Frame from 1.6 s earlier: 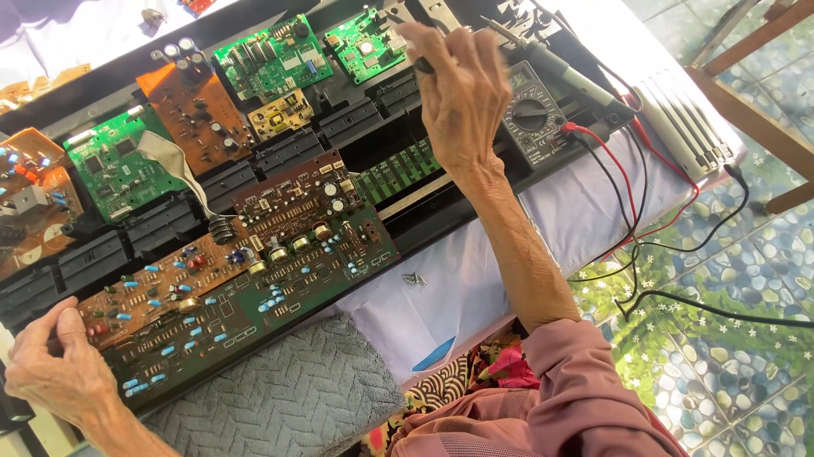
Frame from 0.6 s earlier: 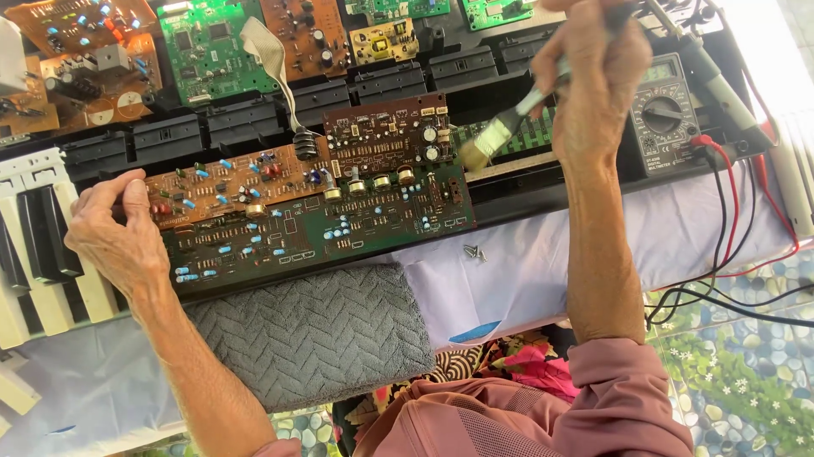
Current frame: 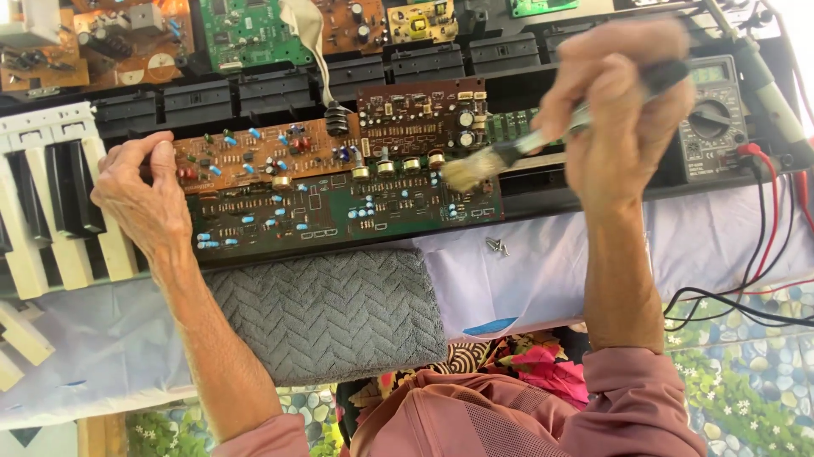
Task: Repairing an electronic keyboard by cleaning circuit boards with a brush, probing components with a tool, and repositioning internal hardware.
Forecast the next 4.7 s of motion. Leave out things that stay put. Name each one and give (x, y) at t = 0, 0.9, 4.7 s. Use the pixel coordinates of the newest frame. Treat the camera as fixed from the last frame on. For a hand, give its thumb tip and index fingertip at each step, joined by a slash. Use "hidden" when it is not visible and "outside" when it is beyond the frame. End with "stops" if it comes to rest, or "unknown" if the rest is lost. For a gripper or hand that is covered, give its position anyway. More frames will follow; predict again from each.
paintbrush with black and yellow handle: (566, 124) (329, 204) hidden
right hand: (607, 76)/(571, 56) (294, 207)/(270, 193) unknown

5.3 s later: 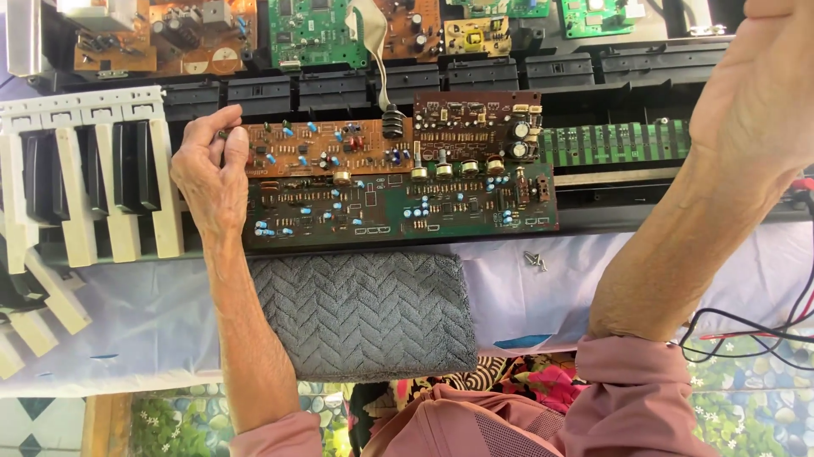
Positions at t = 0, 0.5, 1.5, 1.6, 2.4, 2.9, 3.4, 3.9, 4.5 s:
paintbrush with black and yellow handle: hidden (577, 2) (575, 107) (572, 110) (604, 106) (604, 107) (625, 101) (640, 109) (563, 237)
long orange circuit board with blue capacitors: (327, 147) (327, 147) (340, 150) (343, 151) (369, 151) (374, 147) (387, 150) (383, 151) (362, 161)
small dark brown circuit board with knobs: (477, 128) (477, 128) (482, 125) (485, 125) (512, 125) (511, 131) (541, 131) (533, 134) (544, 136)
long dark green circuit board: (397, 207) (397, 207) (397, 207) (404, 208) (421, 210) (429, 209) (452, 207) (440, 210) (448, 214)
left hand: (237, 130)/(239, 111) (243, 134)/(249, 117) (260, 138)/(267, 126) (263, 138)/(269, 126) (293, 142)/(298, 118) (294, 140)/(305, 115) (306, 140)/(307, 107) (305, 140)/(305, 115) (295, 133)/(291, 101)
right hand: outside/(781, 33) (537, 12)/(539, 14) (552, 109)/(542, 83) (546, 111)/(540, 79) (574, 105)/(567, 81) (571, 105)/(567, 89) (605, 108)/(588, 93) (586, 113)/(595, 98) (530, 252)/(527, 212)

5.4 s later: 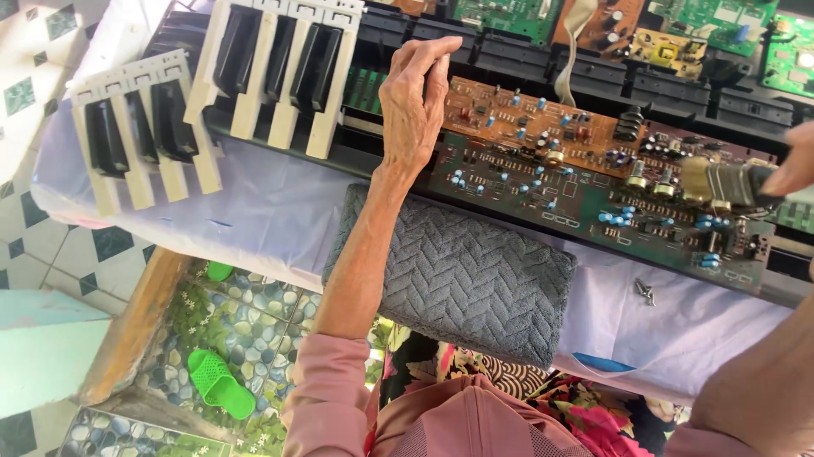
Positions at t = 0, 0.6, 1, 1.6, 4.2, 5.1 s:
paintbrush with black and yellow handle: (761, 185) (803, 139) outside outside outside outside
left hand: (445, 60)/(457, 42) (426, 48)/(435, 58) (455, 89)/(463, 73) (456, 86)/(456, 86) (453, 82)/(460, 71) (446, 99)/(453, 88)
right hand: (753, 189)/(774, 181) (726, 98)/(720, 96) outside outside outside (790, 165)/(797, 181)

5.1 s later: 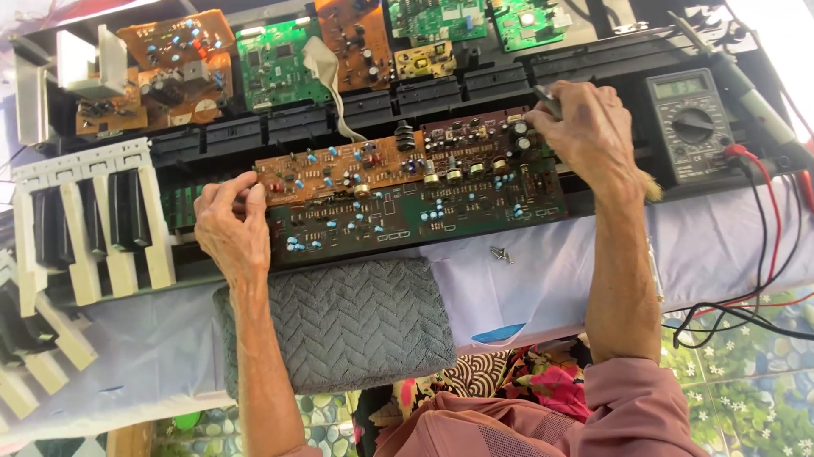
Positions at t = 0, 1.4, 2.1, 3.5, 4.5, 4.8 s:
paintbrush with black and yellow handle: (579, 127) (575, 95) (650, 193) (320, 308) (332, 306) (332, 310)
small dark brown circuit board with knobs: (483, 142) (501, 132) stops
left hand: (253, 188)/(254, 177) (264, 188)/(261, 163) (281, 211)/(271, 192) (160, 214)/(125, 201) (155, 223)/(150, 210) (248, 187)/(253, 186)
right hand: (534, 114)/(549, 121) (549, 85)/(565, 110) (561, 164)/(585, 150) (328, 362)/(321, 348) (331, 343)/(315, 338) (322, 343)/(309, 338)

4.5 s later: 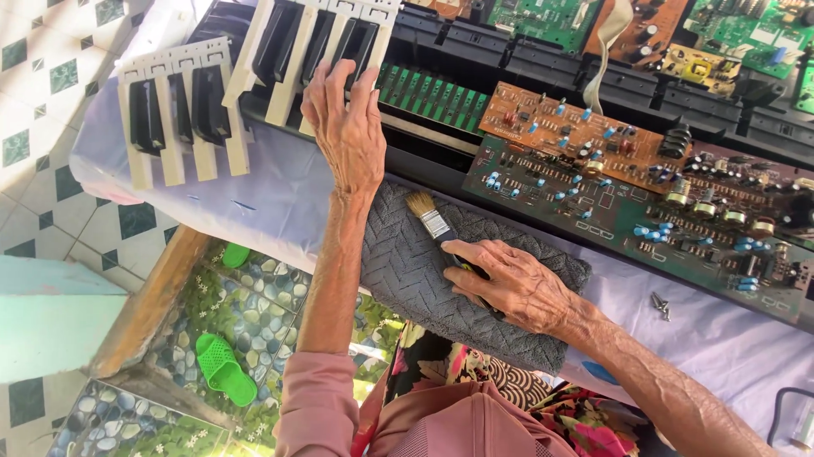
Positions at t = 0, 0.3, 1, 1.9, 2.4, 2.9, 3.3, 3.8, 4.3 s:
left hand: (374, 86)/(377, 72) (471, 100)/(471, 101) (498, 89)/(492, 82) (490, 94)/(492, 95) (500, 93)/(492, 97) (501, 93)/(495, 91) (495, 93)/(493, 91) (486, 96)/(481, 104) (492, 148)/(473, 154)
right hand: (458, 285)/(451, 273) (461, 282)/(451, 269) (488, 282)/(465, 269) outside unknown

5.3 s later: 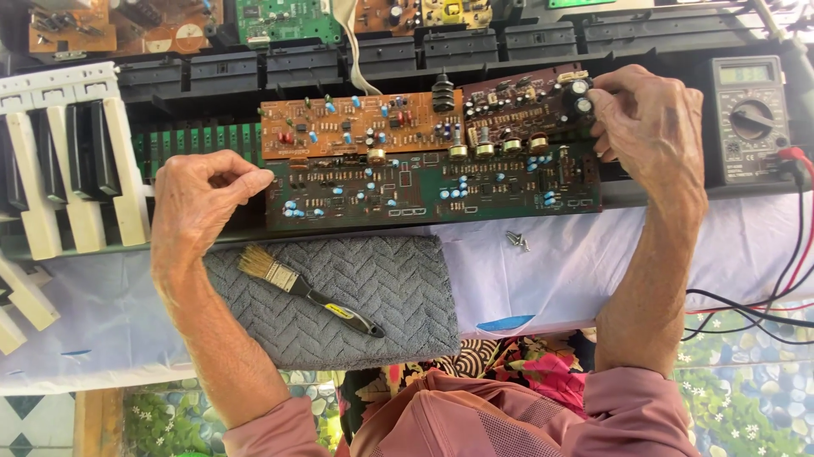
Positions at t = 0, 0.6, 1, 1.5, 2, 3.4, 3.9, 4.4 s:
paintbrush with black and yellow handle: (313, 293) (313, 293) (313, 293) (335, 285) (341, 156) (601, 85) (631, 83) (624, 86)
left hand: (265, 177)/(259, 191) (194, 116)/(210, 131) (176, 109)/(199, 121) (166, 111)/(196, 123) (242, 125)/(246, 111) (286, 159)/(267, 119) stops
right hand: (596, 93)/(587, 96) (571, 130)/(562, 128) (352, 327)/(358, 308) (359, 294)/(340, 283) (352, 143)/(354, 127) (682, 50)/(622, 57) (712, 60)/(651, 71) (709, 51)/(653, 59)

